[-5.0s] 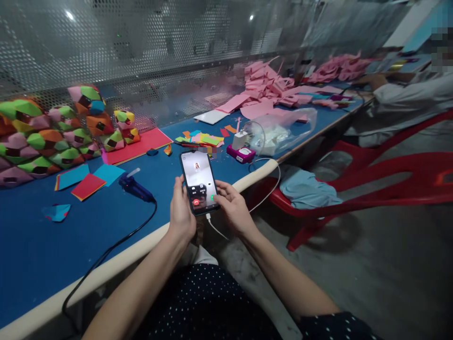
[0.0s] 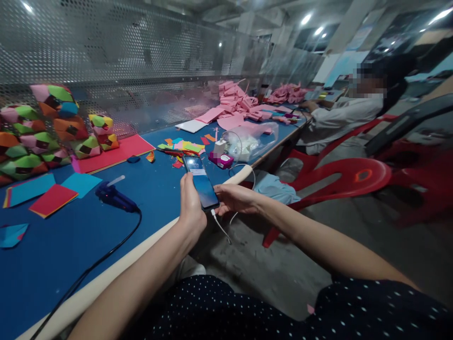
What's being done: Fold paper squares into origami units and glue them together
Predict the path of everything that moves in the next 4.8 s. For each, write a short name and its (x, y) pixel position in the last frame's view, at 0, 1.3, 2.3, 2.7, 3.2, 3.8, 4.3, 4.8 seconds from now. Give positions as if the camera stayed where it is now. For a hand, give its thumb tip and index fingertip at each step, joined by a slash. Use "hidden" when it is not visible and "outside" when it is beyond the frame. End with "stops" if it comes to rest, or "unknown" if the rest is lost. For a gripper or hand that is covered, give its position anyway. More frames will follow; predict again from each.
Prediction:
black smartphone with white charging cable: (202, 182) (203, 188) (209, 187) (207, 188) (206, 188) (209, 189) (211, 191) (209, 196)
right hand: (212, 194)/(210, 197) (210, 175)/(205, 187) (207, 196)/(208, 185) (212, 195)/(209, 187) (215, 193)/(209, 185) (217, 196)/(212, 187) (210, 204)/(213, 187) (225, 211)/(215, 189)

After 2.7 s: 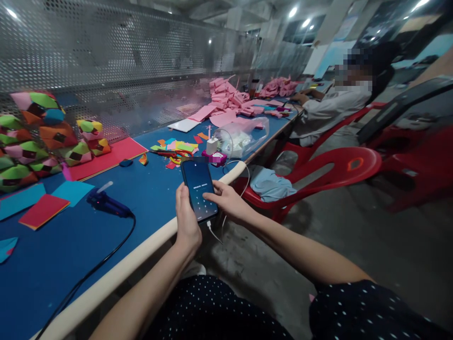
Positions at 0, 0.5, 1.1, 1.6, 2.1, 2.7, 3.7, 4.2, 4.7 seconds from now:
black smartphone with white charging cable: (199, 189) (198, 189) (201, 190) (203, 192) (201, 197) (200, 198) (200, 196) (191, 180) (184, 181)
left hand: (185, 187)/(190, 182) (181, 187)/(186, 182) (182, 190)/(189, 182) (184, 198)/(189, 187) (178, 198)/(188, 186) (176, 202)/(187, 189) unknown
right hand: (204, 195)/(202, 187) (208, 194)/(201, 186) (209, 196)/(204, 188) (203, 205)/(205, 187) (217, 211)/(207, 190) (219, 227)/(208, 196) (219, 216)/(208, 192) (212, 203)/(196, 179) (206, 199)/(192, 181)

